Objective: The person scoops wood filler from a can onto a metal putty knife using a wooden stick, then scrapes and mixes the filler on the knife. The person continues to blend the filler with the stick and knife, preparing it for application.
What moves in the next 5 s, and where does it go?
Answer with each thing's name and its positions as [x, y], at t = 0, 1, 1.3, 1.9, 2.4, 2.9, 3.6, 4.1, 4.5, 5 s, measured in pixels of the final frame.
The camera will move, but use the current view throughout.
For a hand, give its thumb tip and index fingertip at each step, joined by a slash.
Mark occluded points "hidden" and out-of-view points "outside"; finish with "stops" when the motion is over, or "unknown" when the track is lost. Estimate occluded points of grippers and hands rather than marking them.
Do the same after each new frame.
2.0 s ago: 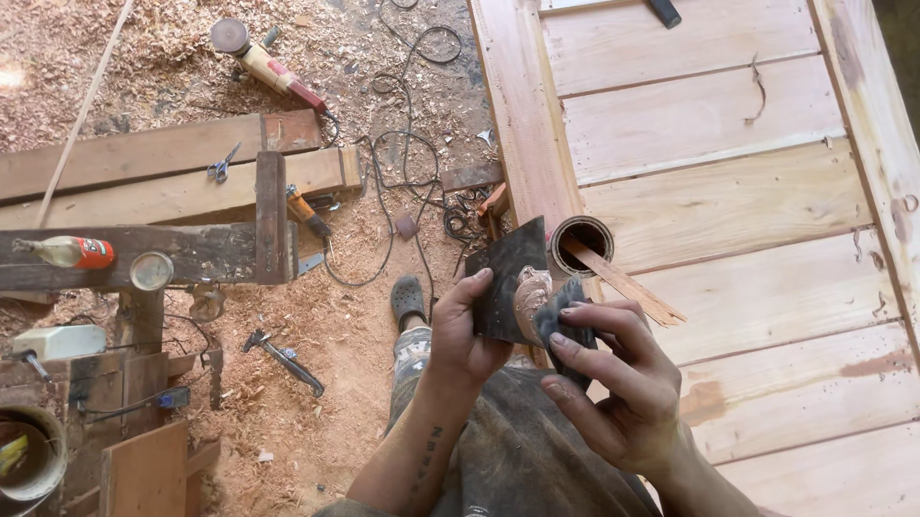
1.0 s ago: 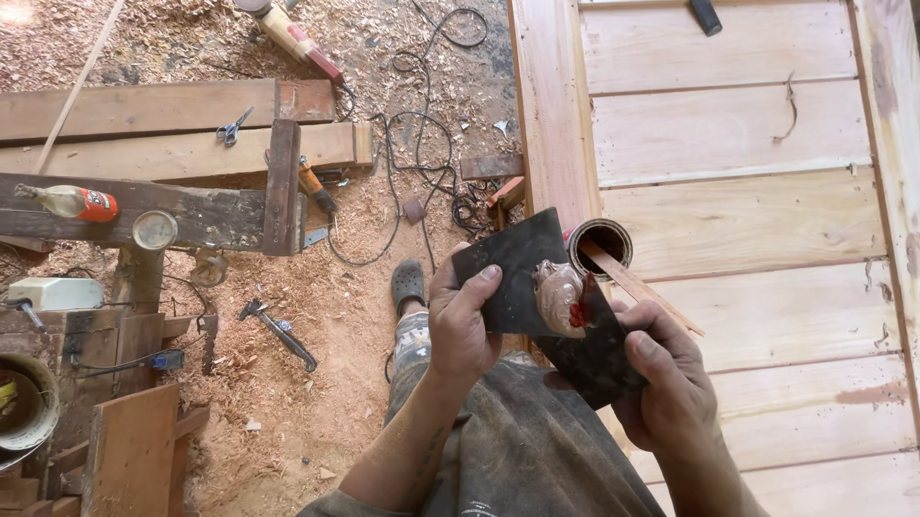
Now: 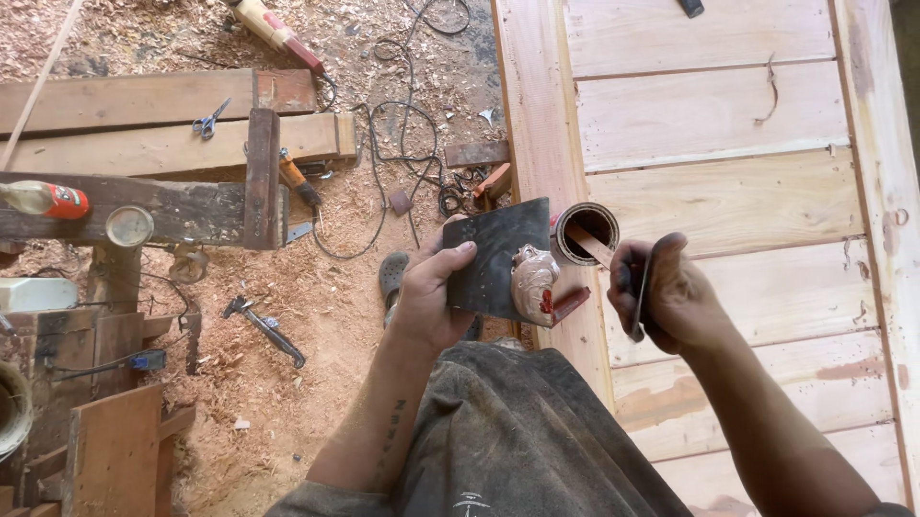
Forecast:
dark metal scraper plate: [500, 263] [505, 318] [512, 318] [519, 303] [538, 227] [526, 226] [480, 224] [495, 237] [509, 260] [477, 244]
dark metal scraper plate: [644, 290] [607, 314] [600, 322] [590, 343] [680, 245] [596, 267] [567, 288] [605, 266] [596, 304] [572, 343]
left hand: [466, 245]/[486, 224] [474, 289]/[507, 266] [490, 282]/[514, 285] [505, 263]/[533, 279] [490, 208]/[514, 171] [496, 215]/[505, 176] [448, 217]/[451, 186] [466, 240]/[456, 201] [484, 263]/[476, 227] [449, 254]/[437, 216]
right hand: [678, 237]/[624, 285] [602, 307]/[592, 272] [588, 314]/[585, 292] [580, 332]/[563, 302] [692, 262]/[729, 266] [590, 280]/[597, 266] [565, 295]/[561, 267] [647, 277]/[613, 252] [644, 285]/[584, 268] [611, 314]/[567, 307]

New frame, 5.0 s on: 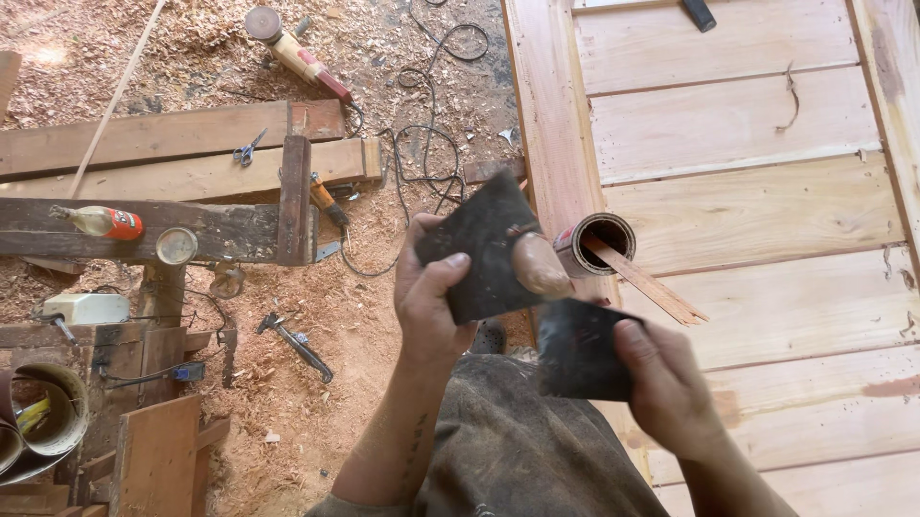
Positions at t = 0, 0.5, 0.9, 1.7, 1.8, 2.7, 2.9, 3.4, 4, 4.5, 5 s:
dark metal scraper plate: [489, 253] [486, 253] [493, 266] [503, 268] [507, 260] [466, 279] [452, 280] [457, 290] [456, 300] [446, 309] [429, 284]
dark metal scraper plate: [586, 350] [618, 298] [610, 296] [594, 297] [593, 294] [547, 268] [521, 300] [492, 301] [488, 317] [507, 286] [491, 288]
left hand: [462, 262]/[450, 227] [478, 289]/[447, 229] [489, 308]/[441, 246] [510, 319]/[490, 255] [511, 313]/[492, 252] [468, 331]/[465, 258] [461, 331]/[459, 259] [453, 344]/[449, 269] [450, 359]/[454, 282] [446, 358]/[430, 310] [437, 328]/[416, 267]
right hand: [624, 321]/[581, 315] [657, 284]/[650, 278] [647, 275]/[640, 275] [596, 290]/[602, 271] [581, 298]/[590, 267] [561, 316]/[524, 285] [528, 331]/[488, 307] [504, 335]/[474, 307] [503, 361]/[467, 325] [513, 339]/[486, 309] [506, 315]/[471, 302]

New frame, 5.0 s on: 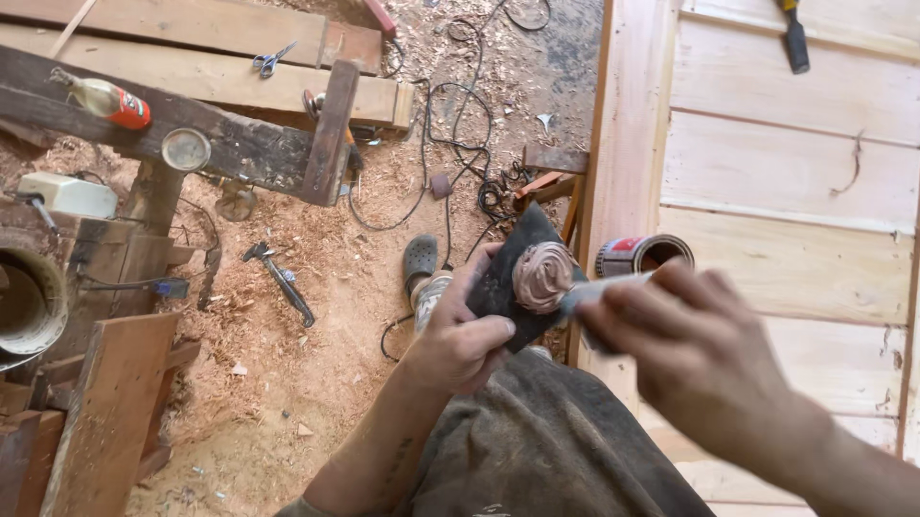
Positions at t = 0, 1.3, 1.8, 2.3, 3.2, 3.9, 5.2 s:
dark metal scraper plate: [523, 277] [418, 69] [430, 71] [422, 71] [408, 69] [382, 52] [388, 74]
dark metal scraper plate: [604, 302] [453, 34] outside [476, 37] [462, 15] [418, 40] [446, 56]
left hand: [517, 324]/[517, 257] [414, 122]/[406, 114] [423, 124]/[416, 119] [415, 123]/[411, 117] [399, 125]/[391, 119] [375, 114]/[373, 34] [348, 47]/[363, 86]
right hand: [611, 333]/[582, 312] [472, 87]/[438, 45] [494, 45]/[454, 20] [501, 75]/[444, 45] [483, 65]/[438, 35] [454, 84]/[390, 39] [442, 98]/[412, 63]

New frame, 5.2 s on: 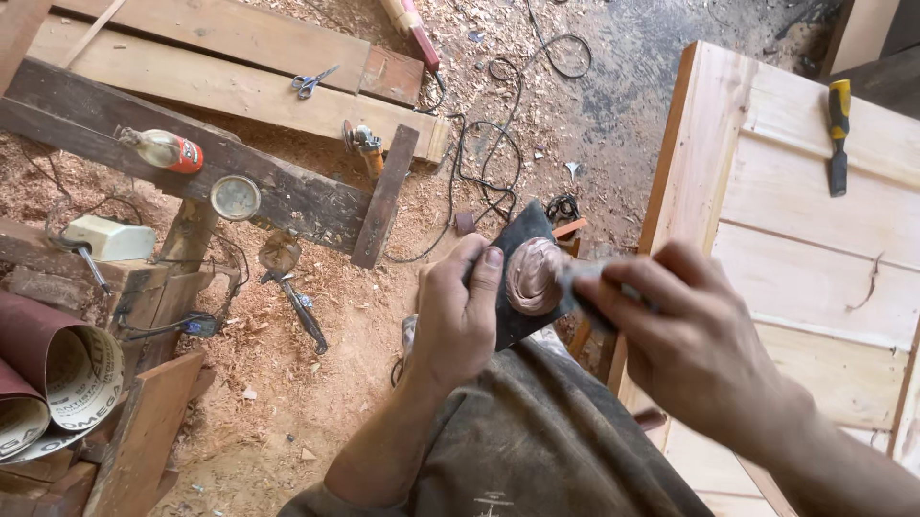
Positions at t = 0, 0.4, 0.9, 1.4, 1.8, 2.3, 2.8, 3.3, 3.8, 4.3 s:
dark metal scraper plate: [526, 273] [527, 274] [528, 273] [522, 274] [529, 281] [523, 289] [523, 289] [523, 290] [531, 301] [531, 297]
dark metal scraper plate: [597, 289] [565, 293] [591, 268] [598, 289] [570, 293] [590, 272] [594, 304] [574, 324] [575, 308] [606, 301]
left hand: [492, 245]/[496, 273] [492, 246]/[497, 268] [496, 242]/[500, 271] [491, 243]/[499, 268] [498, 247]/[497, 272] [496, 255]/[495, 283] [495, 254]/[495, 283] [499, 259]/[500, 292] [503, 267]/[506, 293] [499, 266]/[499, 294]
right hand: [584, 320]/[564, 291] [590, 335]/[548, 303] [606, 326]/[576, 292] [615, 322]/[571, 302] [589, 333]/[553, 310] [592, 332]/[565, 297] [594, 339]/[564, 320] [575, 367]/[547, 349] [600, 345]/[556, 328] [594, 358]/[577, 315]

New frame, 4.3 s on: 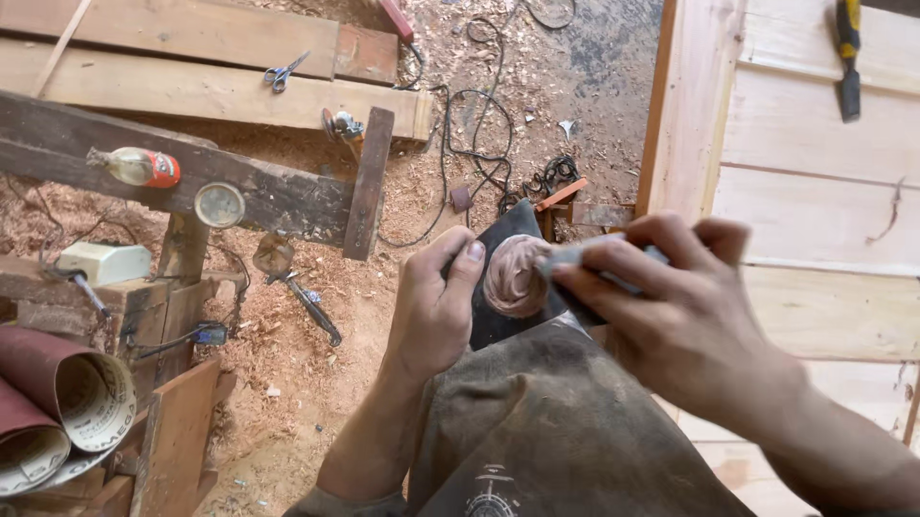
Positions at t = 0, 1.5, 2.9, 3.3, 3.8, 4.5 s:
dark metal scraper plate: [512, 273] [497, 200] [484, 199] [482, 198] [472, 214] [469, 228]
dark metal scraper plate: [589, 269] [558, 233] [551, 190] [527, 215] [546, 203] [515, 253]
left hand: [474, 245]/[479, 274] [466, 168]/[467, 197] [441, 164]/[446, 192] [438, 168]/[442, 194] [426, 184]/[435, 198] [426, 197]/[435, 224]
right hand: [583, 329]/[559, 287] [576, 251]/[545, 232] [581, 223]/[538, 204] [575, 233]/[531, 223] [592, 254]/[537, 218] [552, 278]/[502, 262]

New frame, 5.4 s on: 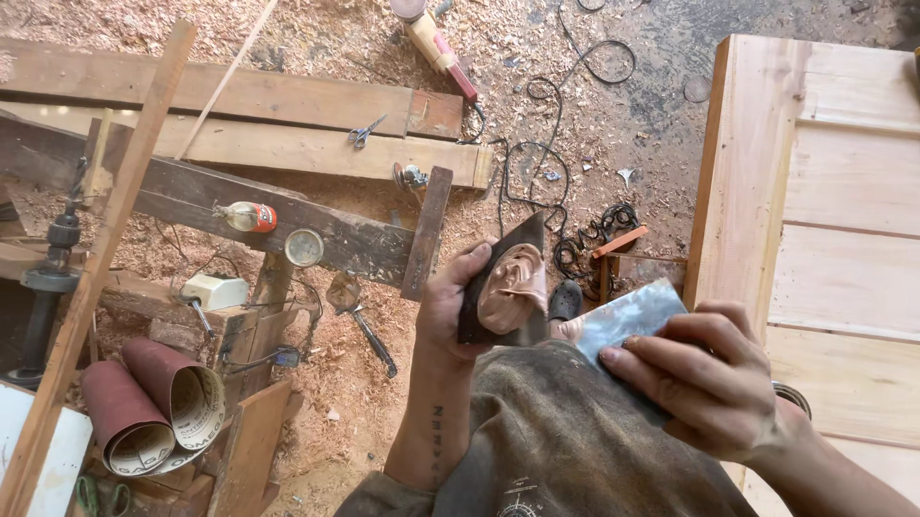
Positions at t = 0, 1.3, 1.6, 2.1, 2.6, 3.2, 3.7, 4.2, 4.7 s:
dark metal scraper plate: [506, 284] [564, 260] [557, 271] [554, 269] [565, 261] [598, 329] [622, 329] [605, 292] [599, 242]
dark metal scraper plate: [630, 330] [615, 258] [613, 296] [647, 272] [652, 353] [708, 305] [675, 304] [659, 301] [829, 298]
left hand: [482, 251]/[504, 254] [533, 226]/[548, 226] [528, 226]/[542, 228] [522, 227]/[531, 243] [532, 220]/[532, 244] [575, 292]/[597, 280] [606, 269]/[618, 273] [600, 229]/[610, 244] [569, 203]/[581, 195]
right hand: [627, 389]/[619, 366] [644, 222]/[605, 221] [636, 269]/[594, 261] [669, 269]/[672, 257] [661, 347]/[667, 337] [706, 284]/[723, 248] [680, 285]/[692, 253] [653, 282]/[665, 263] [865, 294]/[852, 282]

